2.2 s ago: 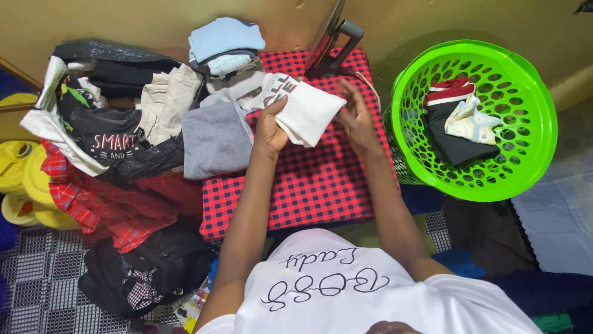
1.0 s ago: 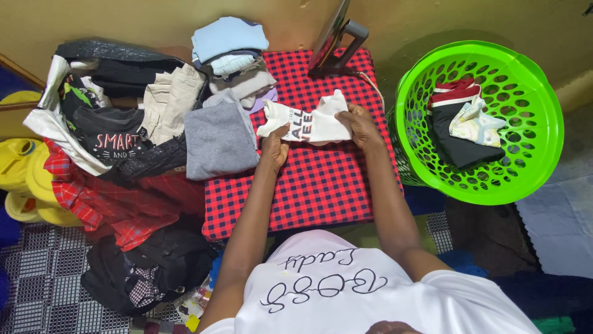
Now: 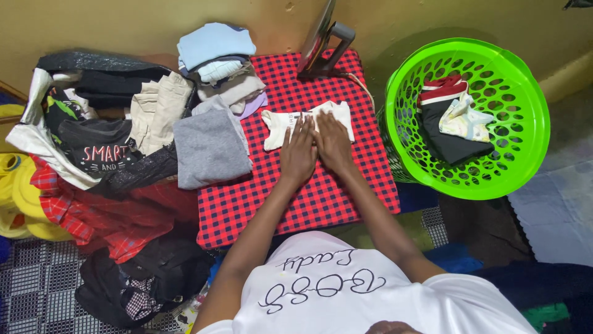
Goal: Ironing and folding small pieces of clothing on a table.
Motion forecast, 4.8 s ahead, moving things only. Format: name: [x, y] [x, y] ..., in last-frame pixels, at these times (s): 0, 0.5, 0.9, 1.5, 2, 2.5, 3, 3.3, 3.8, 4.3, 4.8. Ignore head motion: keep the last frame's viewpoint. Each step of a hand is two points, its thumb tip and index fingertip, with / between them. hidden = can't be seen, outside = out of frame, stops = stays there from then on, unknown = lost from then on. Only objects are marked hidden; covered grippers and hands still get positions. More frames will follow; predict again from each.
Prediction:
small white printed baby garment: [307, 122] [308, 127] [308, 126] [305, 128] [306, 127] [308, 127] [313, 124] [362, 86] [301, 126] [319, 128] [316, 121]
left hand: [316, 146]/[310, 120] [308, 140]/[286, 121] [309, 136]/[297, 117] [278, 124]/[256, 117] [277, 117]/[265, 116] [275, 116]/[261, 114] [289, 125]/[273, 116] [283, 117]/[270, 112] [273, 122]/[272, 128] [303, 126]/[279, 126] [317, 130]/[300, 107]
right hand: [314, 130]/[318, 113] [321, 130]/[343, 110] [309, 126]/[324, 108] [302, 128]/[312, 110] [302, 127]/[312, 110] [329, 119]/[350, 105] [340, 109]/[339, 110] [380, 69]/[387, 54] [297, 114]/[295, 105] [326, 121]/[322, 117] [321, 114]/[325, 103]

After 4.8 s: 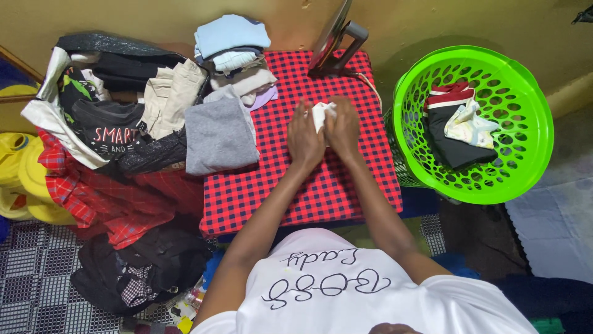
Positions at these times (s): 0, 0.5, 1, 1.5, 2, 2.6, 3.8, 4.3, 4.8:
small white printed baby garment: [322, 117] [326, 111] [325, 123] [323, 119] [319, 127] [311, 112] [311, 120] [314, 129] [324, 123]
left hand: [322, 126]/[306, 101] [321, 137]/[316, 113] [321, 134]/[307, 108] [301, 111]/[296, 103] [309, 126]/[308, 122] [319, 129]/[311, 105] [312, 129]/[289, 112] [303, 129]/[289, 126] [307, 134]/[294, 132]
right hand: [328, 110]/[332, 99] [312, 124]/[321, 105] [325, 124]/[347, 102] [324, 134]/[324, 115] [328, 118]/[329, 111] [305, 124]/[311, 105] [311, 125]/[332, 109] [324, 134]/[330, 132] [340, 102]/[350, 92]

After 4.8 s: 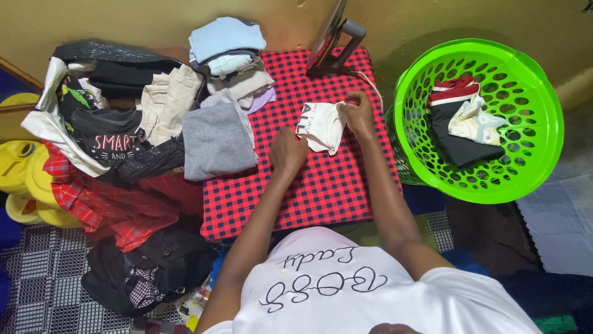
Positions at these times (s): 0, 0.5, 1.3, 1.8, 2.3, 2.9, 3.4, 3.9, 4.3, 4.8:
small white printed baby garment: [322, 126] [326, 125] [332, 117] [321, 122] [329, 146] [301, 118] [306, 116] [307, 106] [311, 112] [309, 114]
grey electric clothes iron: [335, 41] [335, 41] [335, 41] [335, 41] [335, 41] [335, 41] [335, 41] [335, 41] [332, 39] [336, 72]
left hand: [305, 137]/[292, 135] [317, 134]/[296, 132] [316, 136]/[309, 113] [315, 137]/[306, 114] [321, 138]/[310, 135] [296, 114]/[291, 108] [295, 116]/[288, 114] [307, 117]/[297, 99] [303, 117]/[294, 100] [300, 117]/[288, 98]
right hand: [338, 104]/[348, 94] [331, 109]/[349, 93] [306, 125]/[315, 107] [308, 117]/[327, 101] [328, 137]/[331, 128] [313, 117]/[311, 111] [316, 113]/[319, 110] [309, 113]/[313, 92] [339, 45]/[345, 43] [339, 58]/[347, 59]

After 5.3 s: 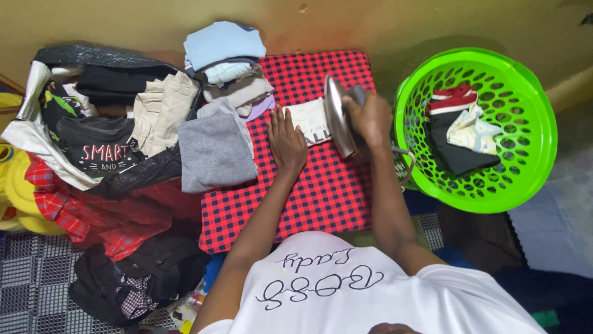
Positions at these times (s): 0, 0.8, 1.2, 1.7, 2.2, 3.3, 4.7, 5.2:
grey electric clothes iron: [345, 118] [331, 127] [331, 122] [344, 43] [335, 51] [339, 47] [343, 96] [333, 132]
left hand: [297, 127]/[284, 109] [304, 126]/[287, 110] [304, 125]/[287, 110] [304, 121]/[288, 106] [303, 123]/[287, 107] [318, 109]/[315, 96] [303, 118]/[290, 108] [293, 120]/[280, 112]
right hand: [343, 100]/[359, 100] [327, 108]/[342, 105] [324, 103]/[340, 99] [383, 24]/[367, 28] [376, 48]/[369, 41] [331, 132]/[336, 139] [347, 84]/[352, 80] [327, 117]/[339, 112]

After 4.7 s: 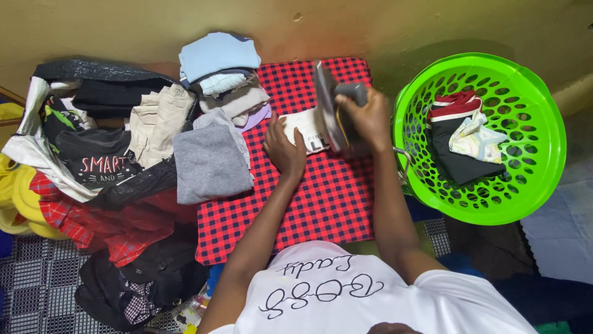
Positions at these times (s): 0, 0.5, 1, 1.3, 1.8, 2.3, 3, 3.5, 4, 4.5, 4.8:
small white printed baby garment: [305, 131] [298, 136] [298, 136] [299, 137] [295, 132] [290, 136] [292, 133] [291, 133] [304, 135] stops
grey electric clothes iron: [336, 109] [328, 142] [327, 133] [329, 138] [318, 149] [307, 146] [309, 150] [309, 146] [337, 70] [329, 57] [327, 62]
left hand: [297, 130]/[283, 120] [287, 132]/[273, 124] [285, 133]/[273, 122] [278, 130]/[270, 122] [276, 126]/[274, 126] [276, 124]/[271, 128] [276, 123]/[273, 129] [273, 124]/[272, 127] [284, 123]/[274, 123] stops
right hand: [339, 97]/[345, 92] [321, 129]/[334, 122] [321, 118]/[331, 114] [324, 123]/[334, 117] [308, 139]/[322, 128] [307, 128]/[313, 122] [311, 130]/[314, 128] [301, 134]/[314, 126] [340, 55]/[344, 50] [342, 50]/[345, 47] [341, 61]/[345, 57]

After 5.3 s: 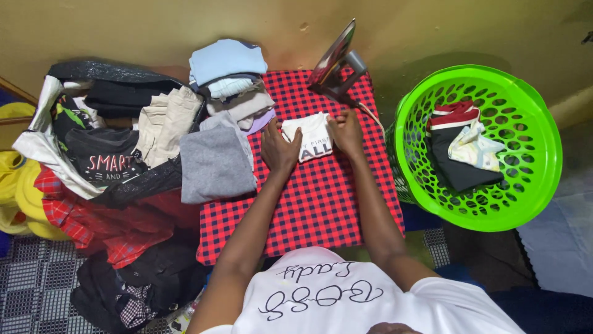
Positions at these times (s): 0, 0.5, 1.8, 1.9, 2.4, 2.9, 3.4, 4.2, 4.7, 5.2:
small white printed baby garment: [310, 136] [313, 128] [319, 151] [322, 153] [310, 124] [297, 88] [299, 83] [299, 80] [299, 82] [298, 70]
grey electric clothes iron: [336, 67] [336, 67] [336, 67] [336, 67] [336, 67] [336, 67] [336, 67] [336, 67] [336, 67] [346, 51]
left hand: [299, 130]/[275, 118] [303, 132]/[297, 123] [318, 151]/[301, 131] [315, 154]/[296, 134] [296, 117]/[296, 115] [291, 97]/[288, 96] [298, 96]/[300, 97] [293, 90]/[299, 93] [303, 103]/[295, 103] [300, 98]/[297, 74]
right hand: [328, 116]/[344, 112] [324, 125]/[326, 118] [321, 147]/[333, 128] [326, 146]/[344, 129] [318, 122]/[318, 115] [306, 89]/[304, 89] [311, 91]/[315, 85] [310, 87]/[313, 84] [313, 94]/[317, 92] [352, 59]/[380, 52]

